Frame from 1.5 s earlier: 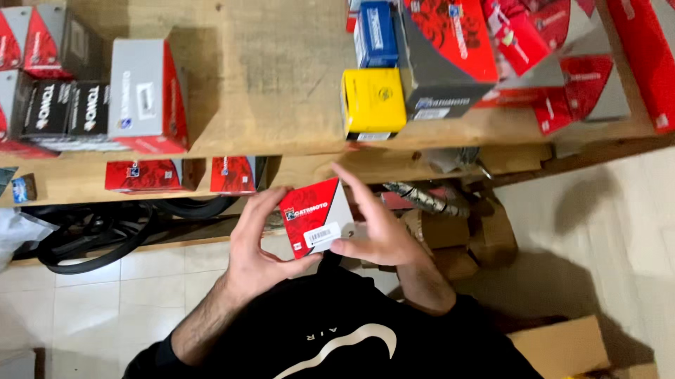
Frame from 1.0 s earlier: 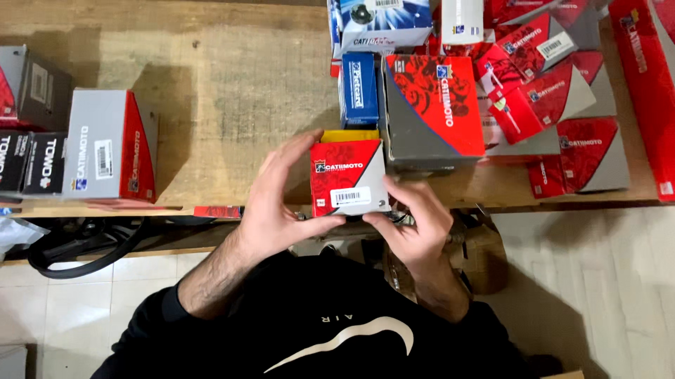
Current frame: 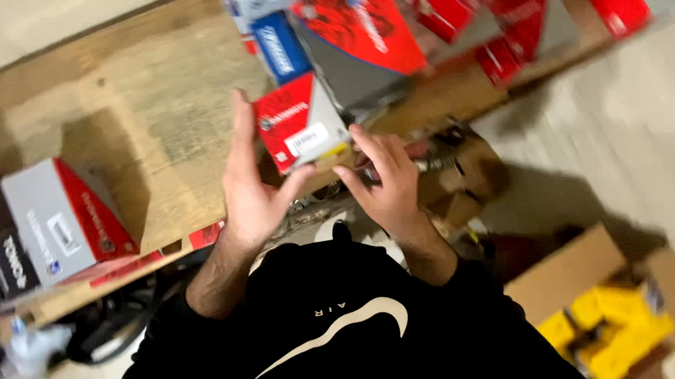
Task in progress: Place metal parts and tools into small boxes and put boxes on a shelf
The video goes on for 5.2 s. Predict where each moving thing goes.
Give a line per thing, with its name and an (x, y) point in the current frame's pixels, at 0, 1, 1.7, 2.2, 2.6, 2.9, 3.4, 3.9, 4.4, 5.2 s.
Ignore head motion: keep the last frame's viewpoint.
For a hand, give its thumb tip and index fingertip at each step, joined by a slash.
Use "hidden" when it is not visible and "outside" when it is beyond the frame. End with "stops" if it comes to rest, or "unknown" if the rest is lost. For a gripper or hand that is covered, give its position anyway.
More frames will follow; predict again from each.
left hand: (314, 164)/(241, 101) outside outside outside outside outside outside outside outside outside
right hand: (337, 164)/(353, 126) outside outside outside outside outside outside outside outside outside

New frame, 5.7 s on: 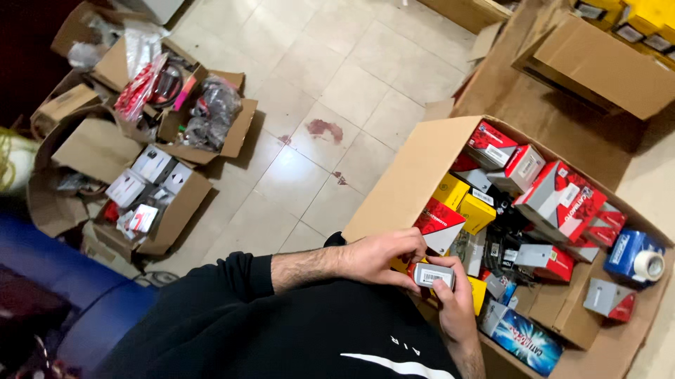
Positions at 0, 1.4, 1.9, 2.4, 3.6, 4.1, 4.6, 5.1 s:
small red and gray box with barcode: (432, 276) (513, 307) (491, 318) (517, 359) (520, 338) (527, 330) (509, 323) (500, 320)
small black relay part: hidden hidden hidden (478, 291) (491, 313) (496, 300) (478, 290) (480, 299)
left hand: (417, 293)/(415, 263) (497, 306)/(507, 296) (470, 305)/(471, 303) (466, 280)/(469, 283) (496, 337)/(511, 309) (491, 319)/(505, 291) (485, 297)/(482, 286) (482, 319)/(490, 284)
right hand: (435, 279)/(431, 262) (487, 307)/(521, 302) (484, 321)/(506, 307) (503, 352)/(517, 343) (489, 318)/(504, 313) (500, 308)/(512, 304) (480, 308)/(492, 290) (475, 310)/(485, 298)

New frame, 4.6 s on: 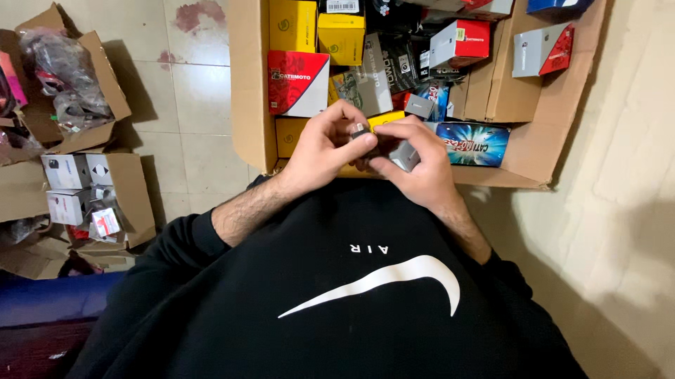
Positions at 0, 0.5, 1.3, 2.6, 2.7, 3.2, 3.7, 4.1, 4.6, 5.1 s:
small red and gray box with barcode: (403, 156) (402, 154) (407, 157) (411, 158) (410, 156) (410, 149) (404, 156) (404, 147) (390, 137) (391, 140)
small black relay part: (363, 137) (372, 144) (373, 145) (371, 148) (371, 149) (369, 147) (358, 131) (359, 146) (350, 132) (353, 131)
left hand: (374, 140)/(369, 128) (377, 166)/(375, 121) (380, 165)/(374, 125) (377, 162)/(380, 145) (375, 163)/(376, 142) (375, 167)/(373, 123) (353, 132)/(360, 112) (339, 140)/(358, 128) (341, 135)/(352, 116) (345, 130)/(358, 112)
right hand: (369, 158)/(375, 129) (371, 159)/(384, 137) (367, 163)/(388, 128) (373, 155)/(383, 136) (374, 156)/(383, 136) (372, 155)/(387, 128) (406, 137)/(399, 139) (398, 147)/(413, 143) (372, 144)/(380, 130) (369, 150)/(367, 145)

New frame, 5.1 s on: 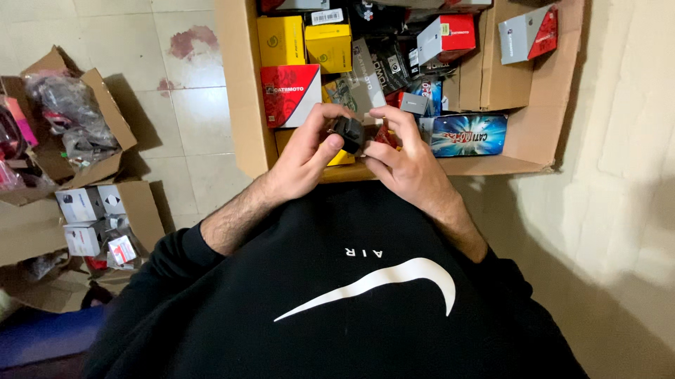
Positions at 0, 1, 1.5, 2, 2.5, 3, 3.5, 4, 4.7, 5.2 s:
small red and gray box with barcode: (386, 139) (375, 148) (381, 133) (370, 142) (359, 149) (334, 171) (346, 171) (299, 192) (61, 109) outside
small black relay part: (348, 135) (351, 148) hidden hidden hidden hidden hidden hidden hidden hidden
left hand: (340, 134)/(350, 116) (352, 164)/(352, 137) (359, 149)/(372, 141) (360, 151)/(359, 119) (338, 152)/(338, 123) (308, 142)/(323, 135) (317, 187)/(333, 169) (254, 203)/(274, 200) outside outside
right hand: (366, 152)/(363, 146) (362, 165)/(351, 169) (362, 150)/(376, 109) (352, 156)/(368, 118) (332, 160)/(343, 130) (316, 177)/(337, 142) (341, 195)/(346, 160) (268, 232)/(272, 192) outside outside

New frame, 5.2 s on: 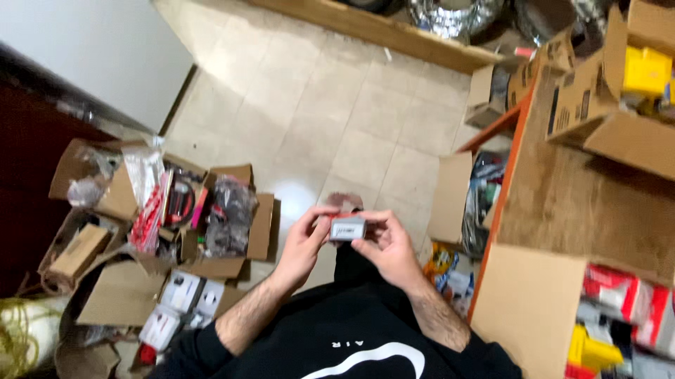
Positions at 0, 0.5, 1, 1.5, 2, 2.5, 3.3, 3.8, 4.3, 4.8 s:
small red and gray box with barcode: (347, 228) (339, 156) (340, 65) outside outside outside outside hidden hidden hidden
left hand: (331, 218)/(341, 210) (344, 138)/(341, 132) (334, 45)/(343, 38) outside outside outside outside outside (333, 55)/(338, 64) (353, 168)/(355, 170)
right hand: (351, 244)/(363, 217) (369, 128)/(352, 141) (381, 138)/(386, 143) (361, 47)/(364, 55) outside outside outside (303, 30)/(308, 40) (289, 68)/(300, 92) (301, 143)/(297, 173)

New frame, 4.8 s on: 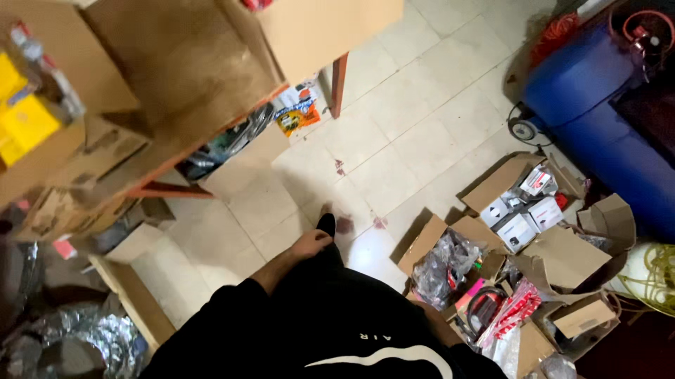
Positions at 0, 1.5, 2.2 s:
left hand: (336, 236)/(330, 235) outside outside
right hand: (370, 290)/(383, 267) outside outside

